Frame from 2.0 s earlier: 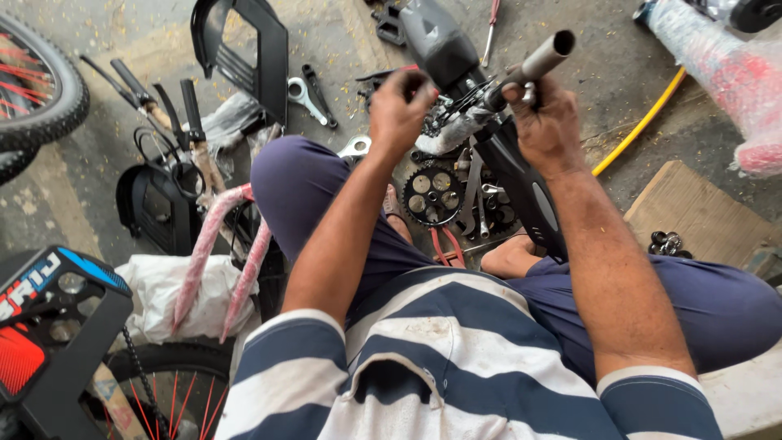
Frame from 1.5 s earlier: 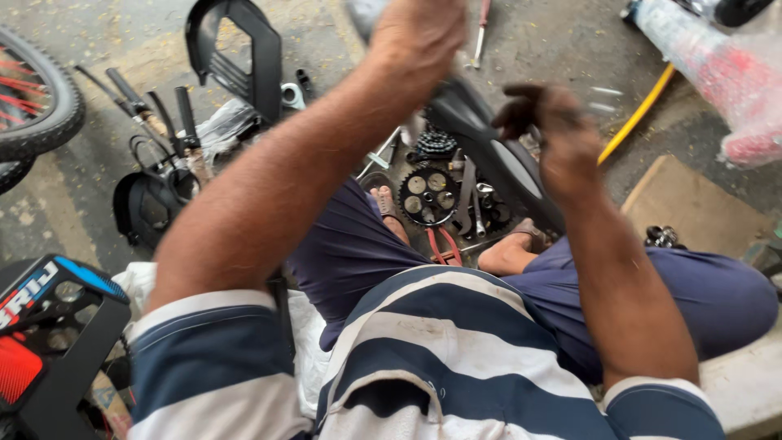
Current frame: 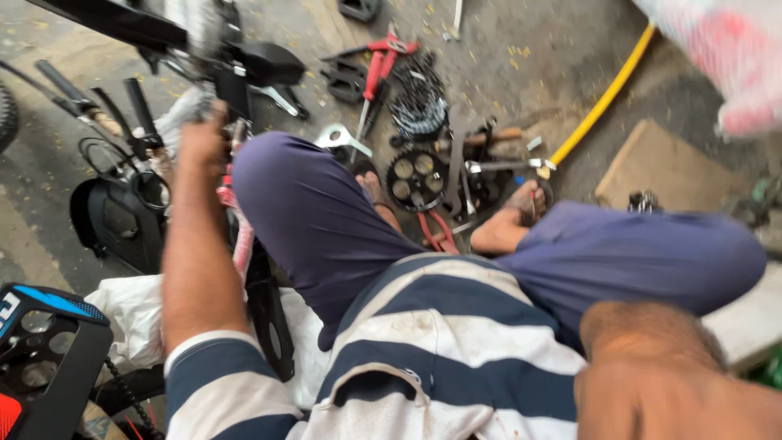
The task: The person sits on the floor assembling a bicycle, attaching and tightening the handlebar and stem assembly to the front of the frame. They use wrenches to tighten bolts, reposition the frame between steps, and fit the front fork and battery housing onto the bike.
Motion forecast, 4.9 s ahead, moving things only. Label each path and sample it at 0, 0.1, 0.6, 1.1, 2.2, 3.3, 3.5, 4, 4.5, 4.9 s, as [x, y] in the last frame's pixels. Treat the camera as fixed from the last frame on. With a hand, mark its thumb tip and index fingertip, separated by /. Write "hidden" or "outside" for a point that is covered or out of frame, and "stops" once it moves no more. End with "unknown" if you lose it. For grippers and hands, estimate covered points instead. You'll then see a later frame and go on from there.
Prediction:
white-wrapped fork with black mudguard attached: [210, 51] [211, 51] [213, 53] [231, 76] stops
red fork in bubble wrap: [240, 226] [240, 226] [240, 226] [240, 226] [213, 240] [549, 26] [469, 72] [465, 121] stops
black caliper brake: hidden hidden hidden hidden [301, 233] hidden hidden hidden hidden [266, 250]
left hand: [221, 95]/[225, 118] [243, 96]/[242, 126] [268, 110]/[242, 104] [309, 221]/[305, 215] [237, 232]/[226, 224] [441, 171]/[427, 114] [314, 227]/[302, 214] [318, 271]/[301, 272] [314, 234]/[304, 238] [265, 261]/[263, 269]
right hand: outside [632, 341]/[623, 357] [438, 154]/[437, 166] [425, 185]/[434, 170] [453, 198]/[451, 182] [546, 31]/[559, 24] [454, 97]/[464, 57] [431, 150]/[432, 108] [431, 171]/[429, 146] [426, 186]/[421, 164]

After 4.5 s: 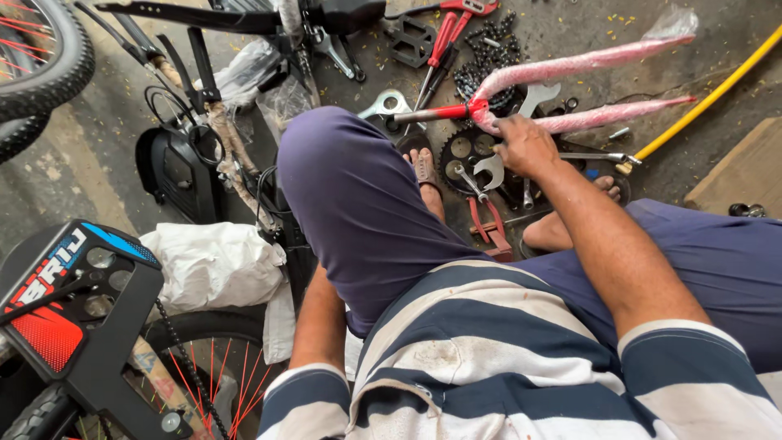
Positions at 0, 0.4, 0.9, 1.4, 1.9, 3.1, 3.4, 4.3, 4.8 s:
black caliper brake: hidden [310, 212] [414, 171] [596, 98] [582, 100] [560, 115] [563, 113] [558, 115] [557, 122]
left hand: [359, 202]/[349, 204] [308, 223]/[305, 230] [392, 81]/[389, 72] [554, 88]/[542, 69] [568, 149]/[546, 42] [560, 139]/[542, 132] [559, 145]/[542, 132] [560, 153]/[542, 129] [577, 157]/[563, 83]
right hand: [493, 149]/[494, 120] [485, 164]/[483, 139] [567, 114]/[581, 53] [590, 138]/[591, 116] [596, 138]/[583, 123] [550, 155]/[556, 128] [552, 153]/[560, 127] [551, 154]/[557, 129] [543, 173]/[547, 152]

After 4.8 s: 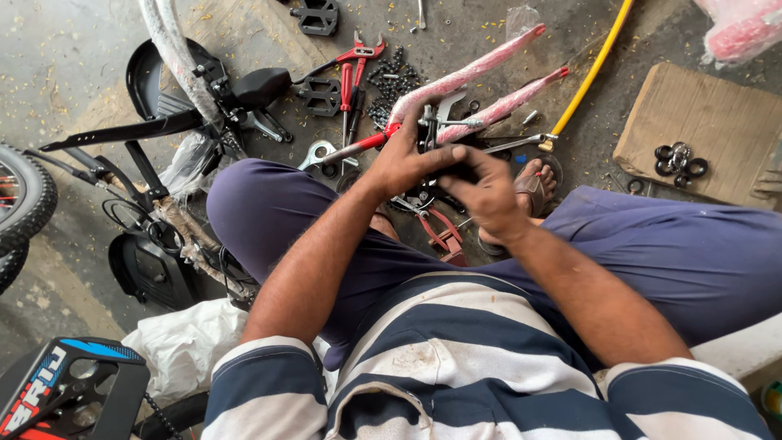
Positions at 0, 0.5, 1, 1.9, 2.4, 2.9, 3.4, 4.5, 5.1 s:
black caliper brake: [431, 132] [443, 141] [440, 139] [443, 143] [443, 143] [505, 123] [461, 164] [440, 185] hidden
black plastic mudguard: hidden hidden hidden hidden hidden [248, 315] [239, 277] [279, 283] [251, 345]
left hand: [460, 156]/[437, 97] [457, 183]/[450, 96] [456, 182]/[447, 95] [454, 188]/[453, 100] [454, 187]/[454, 99] [524, 190]/[476, 90] [251, 272]/[243, 280] [305, 303]/[280, 308] [243, 363]/[246, 344]
right hand: [446, 177]/[443, 158] [489, 136]/[484, 131] [484, 148]/[484, 136] [481, 143]/[473, 130] [486, 128]/[472, 128] [540, 110]/[535, 116] [456, 151]/[459, 141] [442, 181]/[459, 178] [411, 154]/[414, 154]

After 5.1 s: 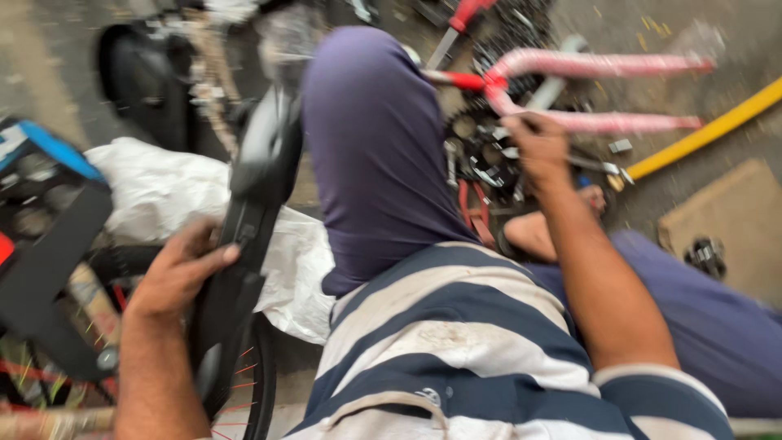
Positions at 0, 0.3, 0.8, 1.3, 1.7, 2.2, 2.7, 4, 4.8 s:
black plastic mudguard: [248, 232] [397, 153] [457, 158] [445, 156] [480, 103] [550, 36] [504, 47] outside outside
left hand: [239, 251]/[244, 229] [402, 158]/[413, 128] [471, 168]/[489, 133] [458, 160]/[479, 121] [472, 106]/[494, 57] outside outside outside outside
right hand: [506, 120]/[506, 121] [511, 133]/[508, 120] [482, 137]/[495, 127] [477, 130]/[488, 125] [526, 109]/[530, 106] [538, 124]/[547, 120] [473, 170]/[472, 166] outside outside

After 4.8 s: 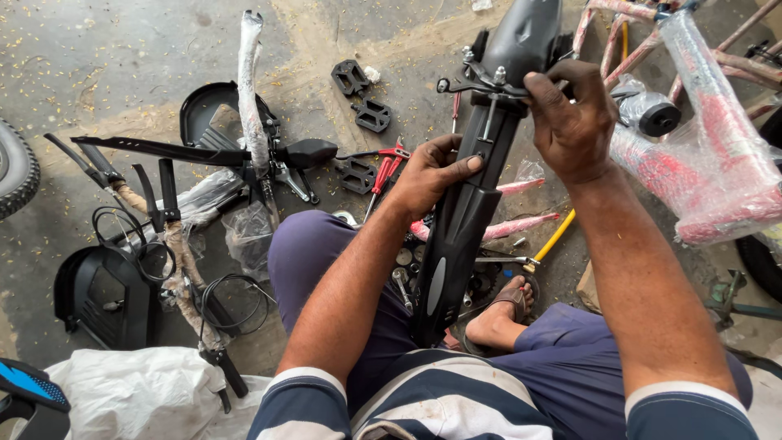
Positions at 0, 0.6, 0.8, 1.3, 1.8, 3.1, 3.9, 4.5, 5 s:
black caliper brake: [491, 88] [497, 99] [501, 97] [493, 106] [476, 115] [429, 148] [448, 167] [449, 170] [457, 179]
black plastic mudguard: [477, 165] [479, 173] [478, 173] [471, 174] [466, 171] [449, 177] [459, 189] [459, 193] [465, 205]
left hand: [477, 163]/[481, 145] [478, 160]/[471, 124] [477, 160]/[471, 124] [480, 139]/[451, 67] [461, 113]/[460, 94] [441, 157]/[430, 135] [456, 176]/[449, 153] [458, 180]/[451, 155] [460, 192]/[464, 160]
right hand: [523, 89]/[526, 74] [522, 117]/[527, 101] [524, 121]/[526, 104] [513, 129]/[513, 111] [477, 201]/[484, 180] [519, 202]/[515, 191] [489, 198]/[485, 187] [480, 196]/[481, 186] [472, 184]/[476, 178]

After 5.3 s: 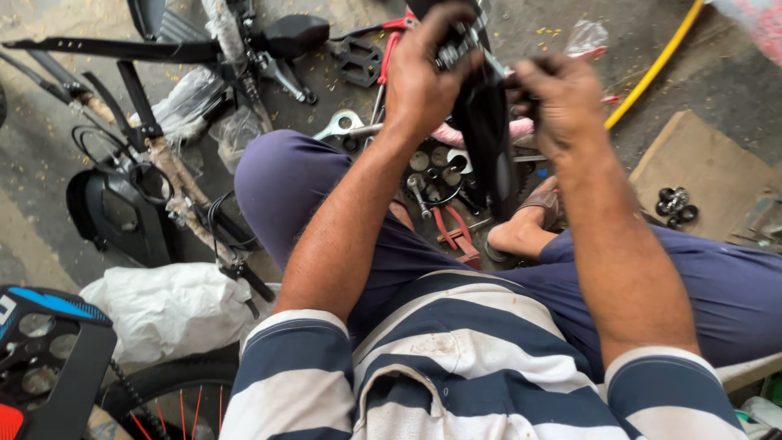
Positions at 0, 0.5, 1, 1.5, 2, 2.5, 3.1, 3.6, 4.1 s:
red fork in bubble wrap: [516, 125] [494, 81] [512, 75] [661, 132] [753, 310] [582, 320] [435, 112] [443, 73] [429, 65]
black caliper brake: [462, 43] outside outside outside [376, 8] [467, 76] [486, 84] [485, 75] [490, 70]
black plastic mudguard: [477, 86] outside outside outside [424, 38] [477, 98] [484, 88] [480, 82] [486, 79]
left hand: [479, 53]/[462, 12] outside outside outside [412, 18]/outside [487, 87]/[461, 52] [500, 95]/[487, 61] [498, 86]/[483, 51] [499, 82]/[489, 42]
right hand: [523, 61]/[523, 63] [377, 149]/[377, 132] [398, 133]/[400, 131] [714, 130]/[707, 139] outside [687, 139]/[650, 151] [674, 66]/[632, 94] [688, 29]/[639, 69] outside/[633, 35]

